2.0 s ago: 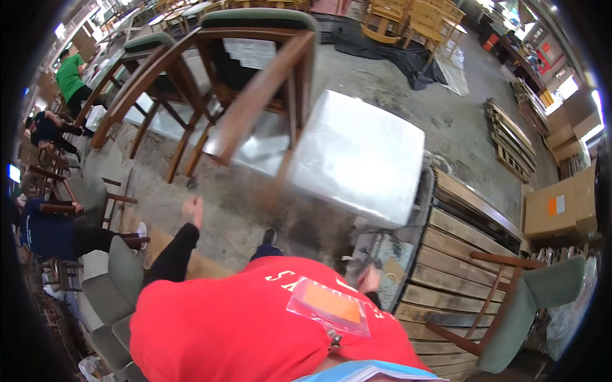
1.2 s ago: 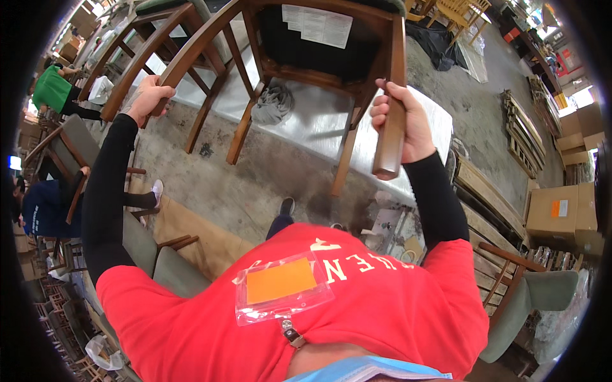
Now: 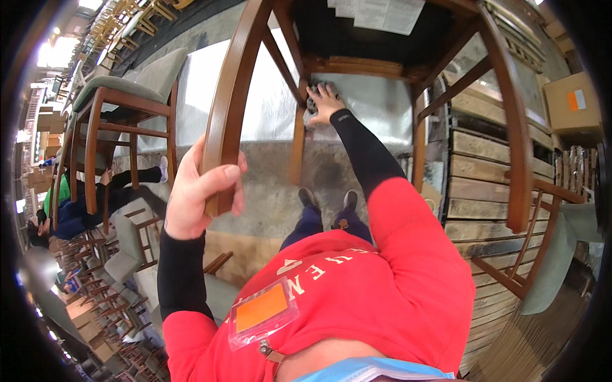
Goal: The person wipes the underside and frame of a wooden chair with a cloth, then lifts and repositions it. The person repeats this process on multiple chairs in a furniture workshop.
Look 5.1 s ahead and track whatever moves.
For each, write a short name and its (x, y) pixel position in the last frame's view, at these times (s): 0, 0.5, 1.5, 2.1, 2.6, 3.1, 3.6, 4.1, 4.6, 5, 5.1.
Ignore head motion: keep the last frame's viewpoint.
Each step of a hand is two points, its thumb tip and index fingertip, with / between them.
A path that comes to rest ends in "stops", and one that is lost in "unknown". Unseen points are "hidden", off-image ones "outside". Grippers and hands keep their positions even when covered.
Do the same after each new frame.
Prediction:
wooden chair with green upholstery: (368, 40) (328, 36) (94, 81) stops
wooden chair with green upholstery: (124, 107) (124, 107) (124, 107) (124, 107) (124, 107) (113, 114) (152, 81) (184, 60) (167, 61) stops
gray cloth: (320, 97) (282, 130) (245, 206) (143, 204) (87, 162) (99, 147) (53, 160) (38, 175) (50, 151) (63, 121) (63, 108)
left hand: (234, 171)/(236, 140) (233, 165)/(235, 133) (218, 155)/(229, 170) (91, 327)/(99, 315) (72, 224)/(67, 214) (80, 192)/(81, 185) (95, 181)/(96, 175) (101, 145)/(106, 134) (93, 175)/(93, 175) stops
right hand: (308, 125)/(307, 87) (282, 140)/(283, 121) (288, 176)/(294, 172) (196, 162)/(201, 163) (115, 121)/(111, 128) (91, 141)/(95, 136) (138, 72)/(145, 78) (141, 96)/(157, 59) (198, 53)/(213, 22) (210, 34)/(223, 6) (201, 6)/outside

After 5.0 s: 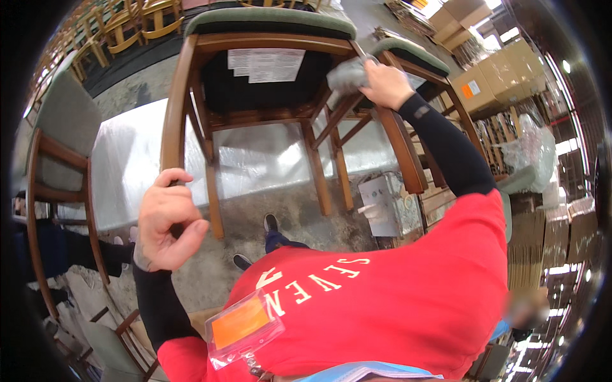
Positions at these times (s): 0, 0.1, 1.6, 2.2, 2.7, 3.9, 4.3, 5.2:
gray cloth: (348, 75) (379, 61) (158, 246) (226, 135) (220, 165) (223, 105) (205, 102) (221, 159)
left hand: (198, 229)/(190, 234) (206, 231)/(194, 235) (122, 273)/(91, 218) (169, 205)/(158, 175) (184, 195)/(170, 179) (188, 185)/(182, 175) (194, 179)/(184, 174) (186, 205)/(178, 180)
right hand: (357, 83)/(367, 64) (382, 64)/(398, 57) (185, 249)/(175, 224) (230, 140)/(234, 118) (216, 159)/(224, 144) (216, 99)/(222, 87) (214, 91)/(209, 86) (214, 169)/(225, 149)

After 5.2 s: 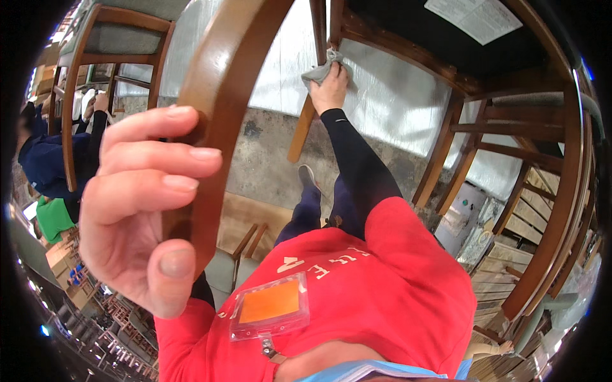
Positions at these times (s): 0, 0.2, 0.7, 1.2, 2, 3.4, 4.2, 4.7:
gray cloth: (323, 71) (296, 133) (296, 105) (430, 141) (425, 155) (443, 98) (316, 193) (289, 213)
left hand: (188, 278)/(185, 182) (179, 228)/(181, 163) (158, 214)/(183, 161) (265, 182)/(268, 109) (235, 161)/(252, 89) (372, 160)/(359, 112) (382, 195)/(378, 145) (294, 147)/(315, 104)
right hand: (310, 79)/(333, 61) (292, 149)/(292, 129) (290, 134)/(290, 119) (424, 143)/(455, 143) (419, 160)/(447, 153) (438, 104)/(442, 102) (316, 175)/(304, 159) (295, 200)/(289, 195)

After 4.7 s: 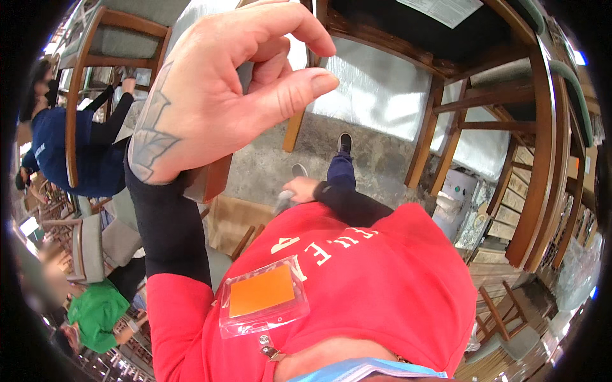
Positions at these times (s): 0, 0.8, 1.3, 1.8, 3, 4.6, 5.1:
gray cloth: (285, 201) (325, 75) (413, 163) (404, 175) (423, 80) outside (529, 27)
left hand: (310, 83)/(326, 55) (299, 50)/(307, 20) (287, 59)/(298, 31) (280, 82)/(287, 46) (315, 74)/(295, 15) (288, 68)/outside (261, 67)/outside
right hand: (291, 187)/(285, 183) (302, 80)/(326, 71) (392, 164)/(414, 158) (403, 175)/(416, 178) (449, 78)/(442, 86) outside (504, 11)/(524, 17)

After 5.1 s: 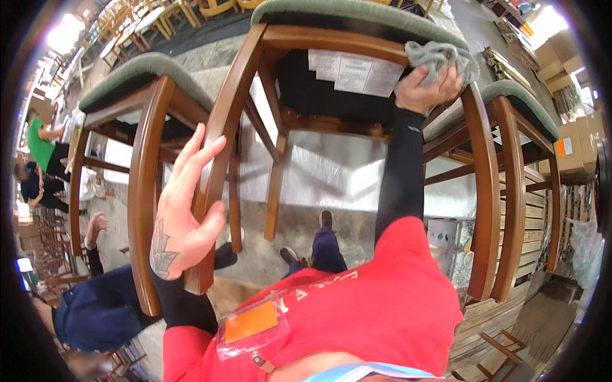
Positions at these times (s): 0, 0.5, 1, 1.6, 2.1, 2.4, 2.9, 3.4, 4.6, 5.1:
gray cloth: (440, 60) (281, 110) (290, 129) (378, 132) (374, 137) (326, 126) (380, 140) (389, 131) (377, 138) (378, 127)
left hand: (207, 209)/(220, 145) (197, 228)/(210, 161) (198, 225)/(208, 161) (205, 220)/(209, 157) (198, 214)/(201, 158) (202, 215)/(202, 155) (201, 219)/(202, 157) (199, 216)/(204, 154) (196, 215)/(206, 151) (199, 221)/(208, 154)
right hand: (410, 60)/(434, 51) (263, 131)/(257, 117) (271, 150)/(267, 143) (354, 130)/(361, 125) (360, 145)/(364, 142) (322, 140)/(322, 133) (386, 138)/(391, 131) (391, 139)/(400, 129) (382, 135)/(388, 140) (367, 128)/(375, 128)

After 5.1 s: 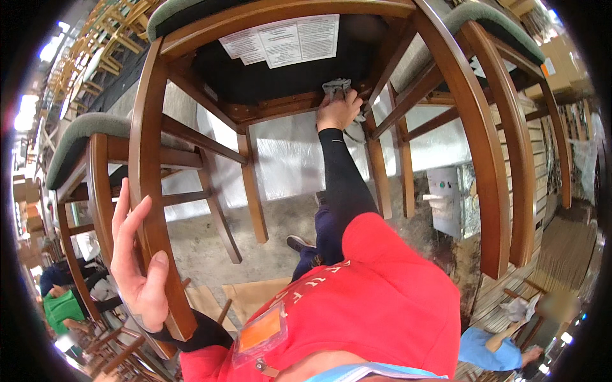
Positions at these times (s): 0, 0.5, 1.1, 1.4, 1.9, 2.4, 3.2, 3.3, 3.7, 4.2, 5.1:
gray cloth: (338, 93) (260, 109) (254, 116) (315, 109) (248, 121) (240, 124) (238, 121) (235, 120) (245, 129) (200, 111) (201, 93)
left hand: (161, 268)/(144, 201) (157, 272)/(145, 210) (160, 273)/(152, 211) (161, 273)/(150, 210) (161, 272)/(150, 209) (161, 271)/(150, 209) (160, 268)/(150, 205) (159, 270)/(149, 207) (164, 264)/(153, 204) (165, 267)/(153, 214) (169, 247)/(159, 202)
right hand: (327, 96)/(336, 94) (253, 122)/(253, 115) (254, 132)/(256, 126) (296, 120)/(301, 110) (246, 125)/(249, 117) (245, 134)/(241, 124) (238, 125)/(240, 113) (237, 124)/(240, 109) (242, 119)/(240, 106) (206, 102)/(203, 85) (184, 67)/(205, 52)

